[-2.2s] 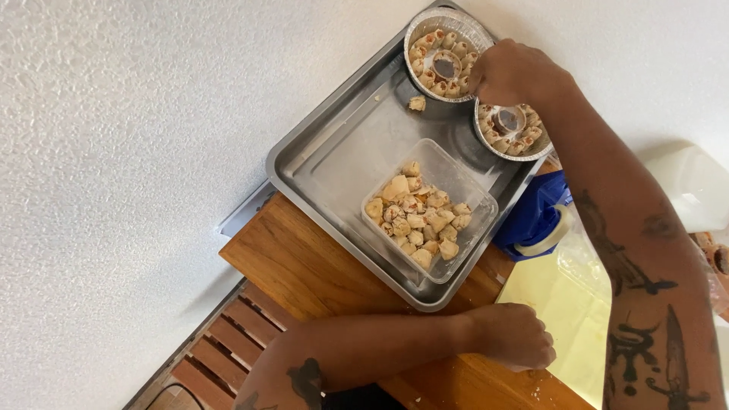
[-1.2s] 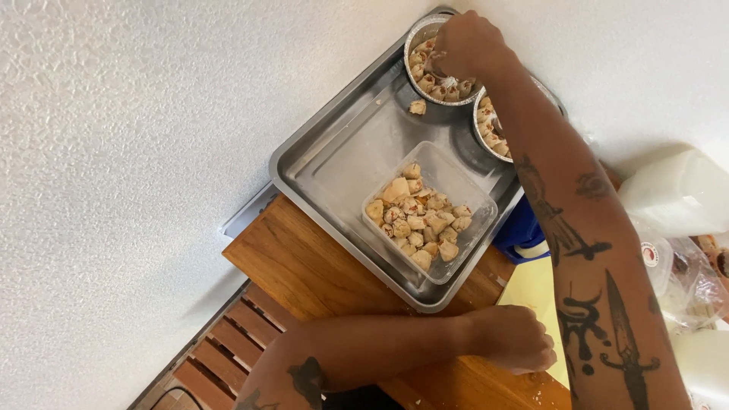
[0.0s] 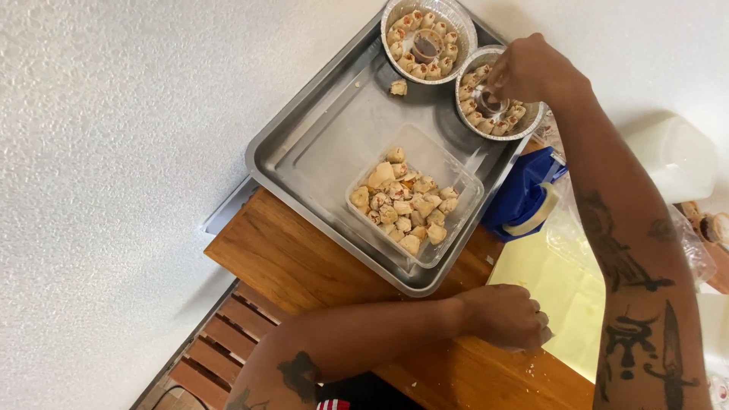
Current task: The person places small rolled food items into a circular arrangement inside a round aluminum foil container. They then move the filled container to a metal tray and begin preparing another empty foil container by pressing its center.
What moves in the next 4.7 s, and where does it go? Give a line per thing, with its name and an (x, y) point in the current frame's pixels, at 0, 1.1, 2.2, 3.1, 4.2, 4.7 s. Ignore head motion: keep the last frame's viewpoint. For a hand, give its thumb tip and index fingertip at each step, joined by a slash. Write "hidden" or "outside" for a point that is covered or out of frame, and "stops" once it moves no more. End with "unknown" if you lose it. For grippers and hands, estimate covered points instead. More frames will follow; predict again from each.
left hand: (534, 334)/(530, 331) (525, 334)/(527, 330) (559, 317)/(561, 315) (549, 323)/(548, 310) (551, 319)/(569, 318) (552, 321)/(566, 323)
right hand: (493, 99)/(492, 84) (393, 101)/(391, 86) (620, 337)/(629, 338) (580, 330)/(582, 314) (593, 331)/(596, 339) (598, 354)/(612, 346)

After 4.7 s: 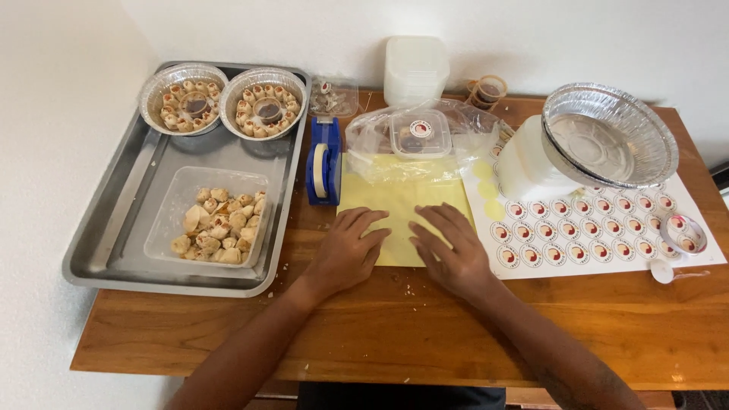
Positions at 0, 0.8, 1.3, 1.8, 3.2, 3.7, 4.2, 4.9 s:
empty round aluminum foil container: (609, 133) (609, 133) (609, 133) (609, 133) (596, 127) (630, 113) (665, 66) (414, 198)
left hand: (382, 239)/(392, 233) (461, 230)/(472, 205) (424, 207)/(437, 198) (426, 212)/(441, 202) (424, 214)/(440, 208) (424, 216)/(438, 211) (426, 211)/(443, 197) (373, 213)/(372, 182)
right hand: (411, 240)/(407, 228) (325, 290)/(282, 262) (536, 136)/(572, 86) (672, 115)/(683, 110) (625, 130)/(653, 112) (699, 89)/(714, 93) outside (469, 190)/(470, 173)

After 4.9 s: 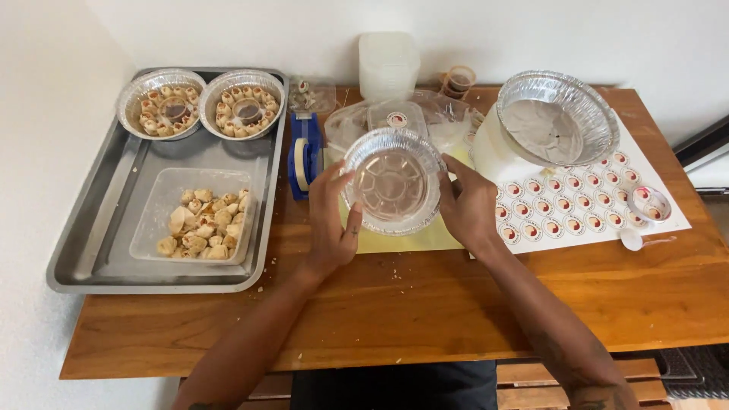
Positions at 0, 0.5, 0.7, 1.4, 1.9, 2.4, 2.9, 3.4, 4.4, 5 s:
empty round aluminum foil container: (393, 181) (397, 192) (401, 191) (401, 197) (401, 202) (401, 201) (403, 200) (395, 201) (401, 194) (403, 197)
left hand: (355, 198)/(352, 169) (362, 202)/(365, 179) (363, 203)/(367, 180) (353, 197)/(356, 177) (358, 201)/(362, 167) (357, 205)/(358, 167) (361, 208)/(359, 165) (362, 212)/(360, 167) (365, 209)/(364, 171) (366, 207)/(364, 170)
right hand: (446, 173)/(445, 157) (431, 188)/(432, 173) (403, 223)/(407, 222) (402, 239)/(382, 211) (394, 234)/(387, 224) (403, 234)/(381, 219) (386, 238)/(376, 212) (397, 236)/(379, 229) (388, 219)/(375, 214) (406, 231)/(382, 226)

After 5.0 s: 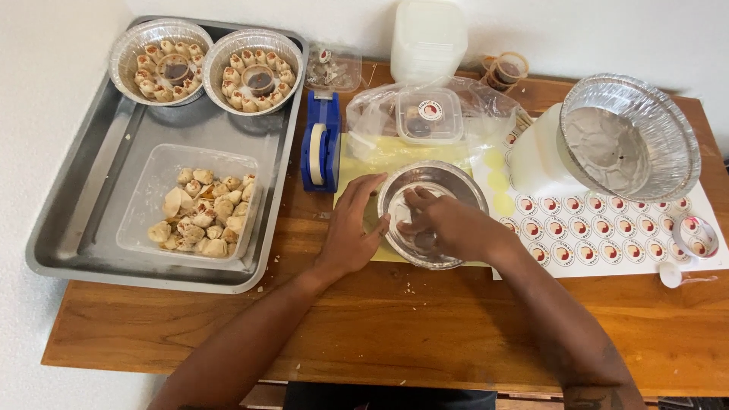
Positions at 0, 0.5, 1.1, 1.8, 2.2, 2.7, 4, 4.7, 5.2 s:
empty round aluminum foil container: (433, 214) (429, 213) (434, 226) (424, 227) (429, 242) (428, 252) (425, 266) (426, 271) (421, 259)
left hand: (386, 215)/(389, 173) (383, 216)/(386, 171) (384, 218)/(384, 174) (373, 208)/(376, 180) (381, 210)/(385, 197) (386, 211)/(386, 205) (390, 219)/(390, 211) (393, 221)/(391, 212) (388, 214)/(385, 205)
right hand: (427, 244)/(400, 234) (407, 244)/(396, 208) (432, 243)/(408, 251) (465, 195)/(470, 179) (471, 207)/(473, 203) (467, 211)/(467, 209) (458, 218)/(459, 214) (459, 221)/(458, 216) (464, 223)/(464, 218)

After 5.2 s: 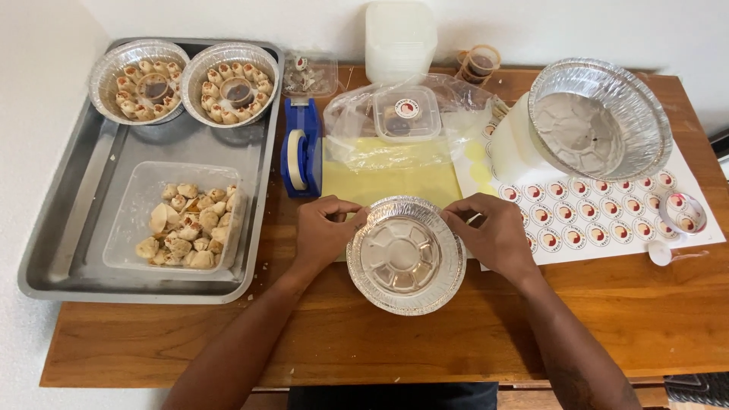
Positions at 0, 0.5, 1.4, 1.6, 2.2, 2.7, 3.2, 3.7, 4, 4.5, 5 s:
empty round aluminum foil container: (406, 255) (406, 255) (408, 262) (409, 267) (399, 273) (401, 283) (405, 286) (406, 295) (411, 300) (409, 297) (414, 302)
left hand: (369, 213)/(365, 204) (371, 214)/(367, 203) (370, 216)/(369, 210) (375, 220)/(372, 214) (372, 219)/(370, 215) (375, 225)/(375, 224) (380, 229)/(379, 227) (384, 234)/(384, 232) (386, 239)/(386, 237) (386, 237)/(388, 234) (390, 241)/(390, 239)
right hand: (445, 216)/(446, 211) (446, 217)/(446, 213) (442, 216)/(437, 213) (439, 217)/(434, 213) (430, 223)/(425, 222) (424, 228)/(420, 228) (424, 228)/(421, 229) (419, 234)/(417, 234) (419, 234)/(417, 234) (418, 234)/(419, 231) (417, 235)/(415, 236)

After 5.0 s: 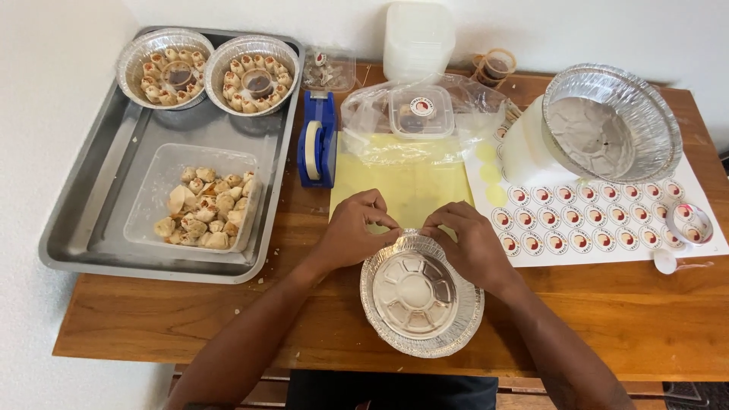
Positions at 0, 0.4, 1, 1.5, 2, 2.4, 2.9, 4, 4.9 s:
empty round aluminum foil container: (420, 294) (417, 301) (416, 302) (413, 300) (413, 301) (418, 299) (424, 304) (420, 309) (415, 303)
right hand: (426, 229)/(424, 230) (419, 234)/(416, 232) (419, 236)/(416, 233) (419, 234)/(417, 233) (417, 236)/(417, 234) (420, 234)/(420, 233) (418, 237)/(417, 237) (414, 238)/(414, 239) (419, 240)/(419, 238)

